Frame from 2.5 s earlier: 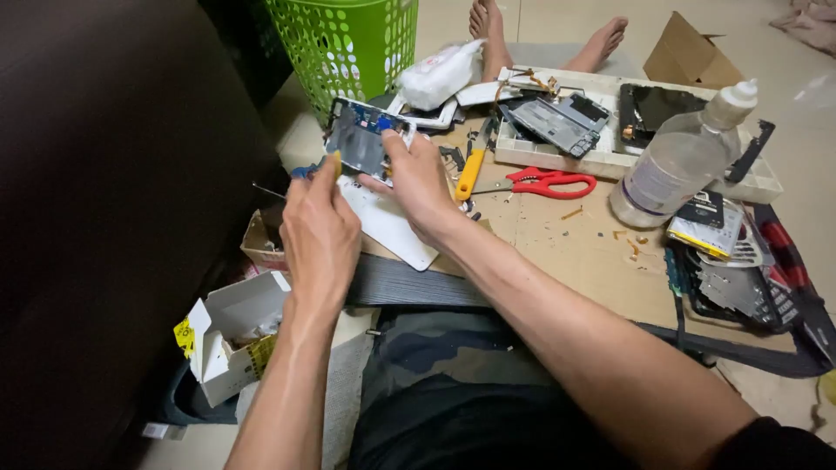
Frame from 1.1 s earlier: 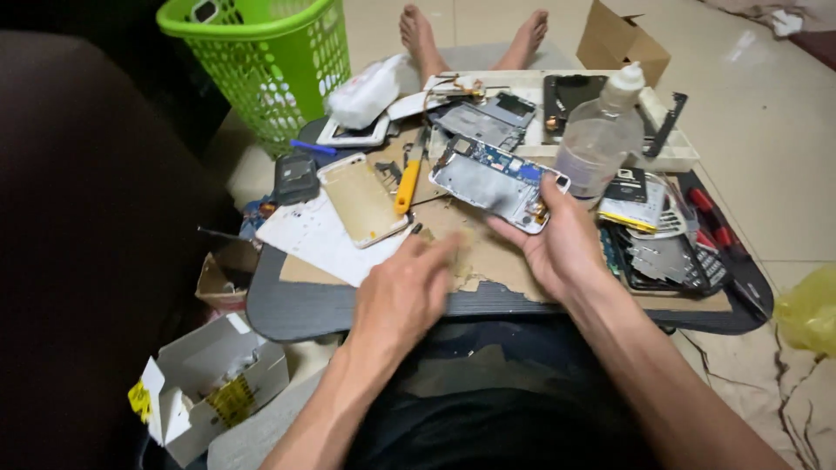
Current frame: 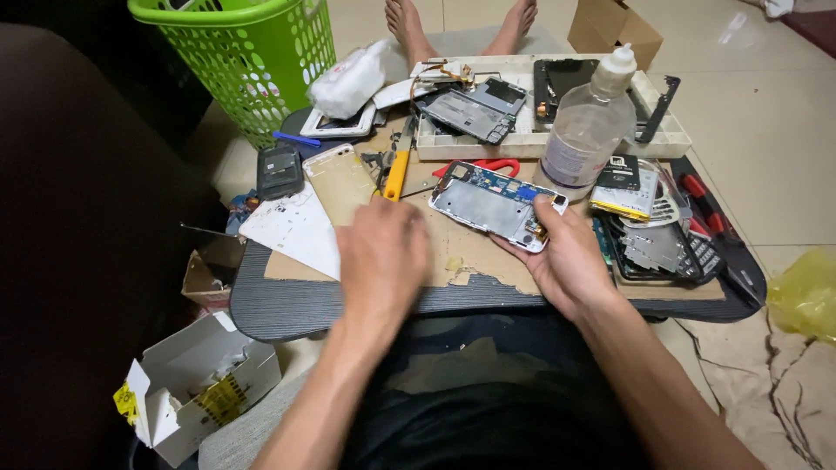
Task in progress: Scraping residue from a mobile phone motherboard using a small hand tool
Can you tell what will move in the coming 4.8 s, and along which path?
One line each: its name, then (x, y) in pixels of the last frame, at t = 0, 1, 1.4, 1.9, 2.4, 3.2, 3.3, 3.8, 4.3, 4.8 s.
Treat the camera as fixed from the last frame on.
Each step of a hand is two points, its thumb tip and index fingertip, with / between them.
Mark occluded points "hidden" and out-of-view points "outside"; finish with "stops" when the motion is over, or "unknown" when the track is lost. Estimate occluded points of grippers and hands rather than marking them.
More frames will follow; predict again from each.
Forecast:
left hand: (418, 227)/(419, 218) (453, 226)/(462, 222) (487, 239)/(491, 230) (486, 238)/(492, 232) (451, 221)/(461, 215) (451, 217)/(457, 208) (464, 226)/(474, 217) (453, 221)/(463, 214) (461, 227)/(472, 221) (484, 236)/(492, 231)
right hand: (544, 199)/(526, 195) (535, 206)/(531, 209) (534, 209)/(531, 208) (535, 211)/(532, 218) (526, 211)/(519, 218) (535, 205)/(526, 213) (536, 206)/(528, 215) (537, 212)/(530, 211) (529, 204)/(522, 214) (542, 207)/(535, 216)

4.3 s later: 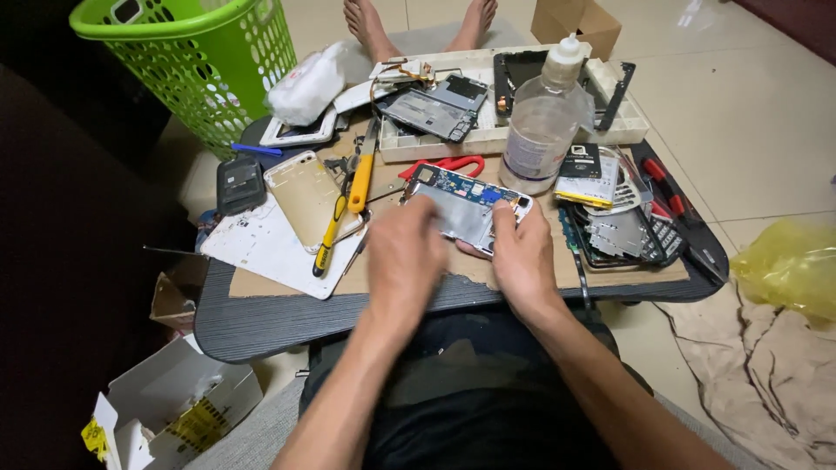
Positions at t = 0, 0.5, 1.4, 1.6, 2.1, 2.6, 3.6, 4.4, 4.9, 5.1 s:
left hand: (427, 226)/(437, 219) (450, 234)/(458, 228) (477, 241)/(482, 229) (438, 222)/(440, 208) (436, 218)/(438, 207) (477, 221)/(483, 216) (446, 208)/(445, 199) (454, 218)/(457, 213) (471, 232)/(475, 229) (475, 226)/(480, 231)

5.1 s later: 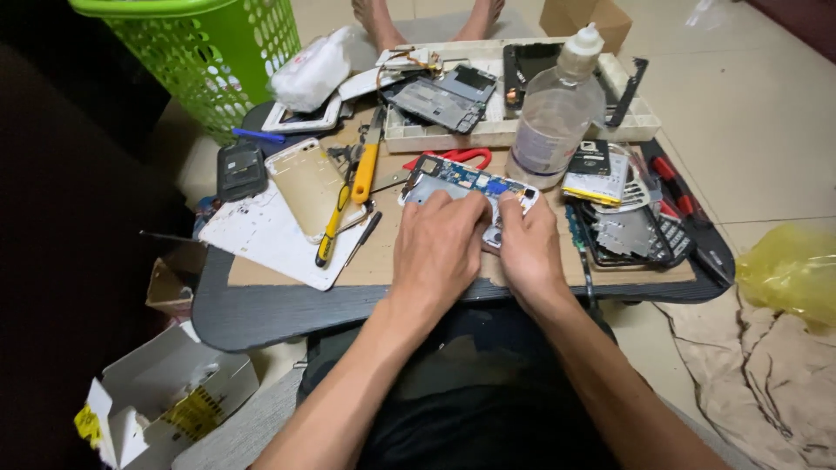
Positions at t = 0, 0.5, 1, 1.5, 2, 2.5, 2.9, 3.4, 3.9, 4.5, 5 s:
left hand: (482, 217)/(487, 222) (482, 216)/(485, 219) (484, 222)/(487, 225) (481, 210)/(485, 208) (478, 231)/(482, 234) (484, 206)/(486, 208) (483, 214)/(486, 213) (468, 226)/(469, 226) (472, 201)/(475, 199) (476, 216)/(476, 214) (457, 196)/(457, 192)
right hand: (511, 197)/(506, 203) (501, 199)/(499, 208) (507, 188)/(500, 200) (504, 194)/(500, 203) (502, 187)/(498, 194) (500, 181)/(498, 189) (496, 182)/(491, 188) (494, 187)/(492, 195) (496, 183)/(493, 190) (498, 184)/(499, 193) (492, 184)/(488, 191)

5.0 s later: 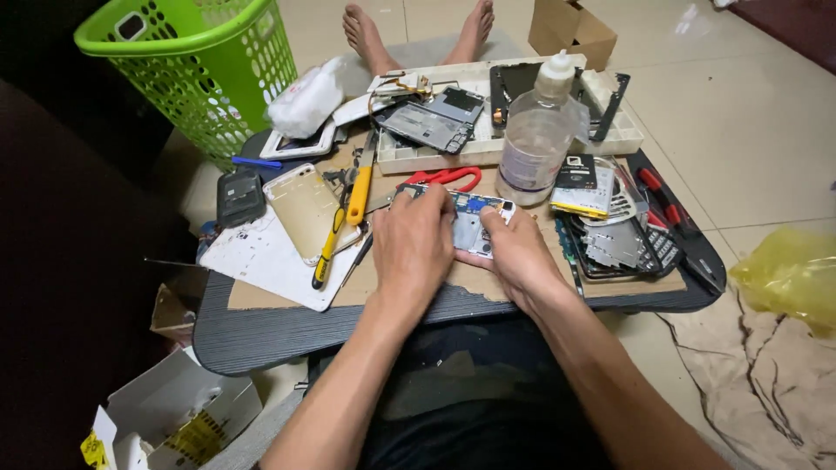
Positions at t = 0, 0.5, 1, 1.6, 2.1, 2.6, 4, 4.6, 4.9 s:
left hand: (446, 217)/(446, 213) (459, 215)/(459, 212) (472, 214)/(471, 215) (469, 218)/(472, 220) (416, 211)/(420, 211) (464, 232)/(469, 232) (461, 244)/(467, 240) (430, 249)/(418, 219) (444, 249)/(422, 224)
right hand: (480, 204)/(478, 210) (484, 203)/(483, 211) (483, 204)/(484, 212) (484, 205)/(481, 212) (486, 206)/(478, 214) (487, 206)/(487, 213) (487, 228)/(485, 211) (482, 220)/(485, 212) (482, 219)/(488, 212)

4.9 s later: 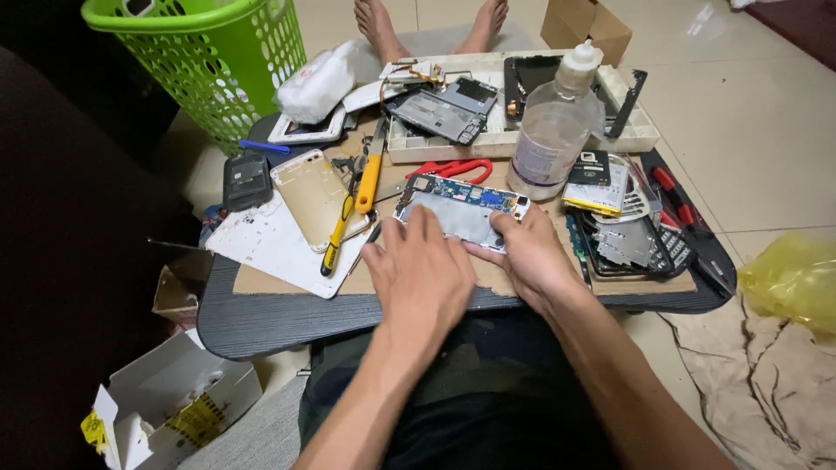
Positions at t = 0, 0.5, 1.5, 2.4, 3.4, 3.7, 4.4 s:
left hand: (453, 241)/(431, 215) (475, 233)/(433, 228) (426, 221)/(409, 213) (429, 221)/(416, 207) (425, 222)/(414, 210) (421, 226)/(412, 216) (426, 226)/(419, 216)

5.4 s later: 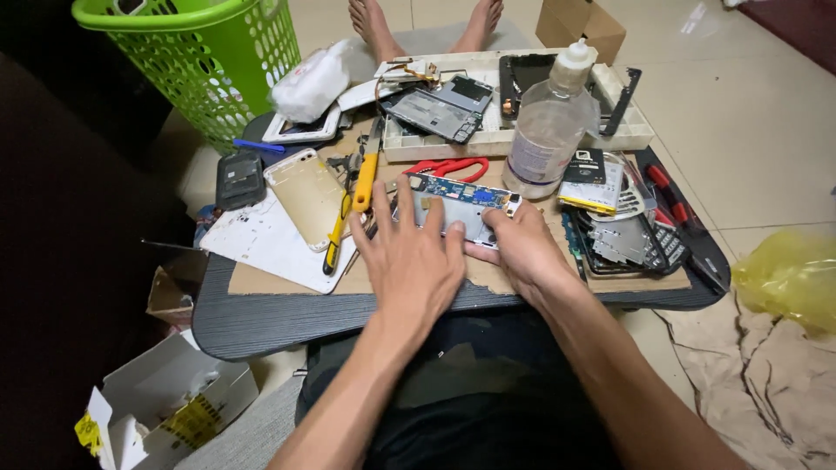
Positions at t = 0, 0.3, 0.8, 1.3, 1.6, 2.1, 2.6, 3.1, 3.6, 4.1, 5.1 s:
left hand: (455, 226)/(439, 204) (454, 227)/(438, 205) (443, 223)/(427, 202) (478, 232)/(456, 205) (473, 237)/(455, 211) (461, 217)/(440, 195) (463, 232)/(453, 209) (471, 245)/(457, 223) (434, 227)/(421, 216) (456, 224)/(442, 209) (451, 225)/(436, 206)

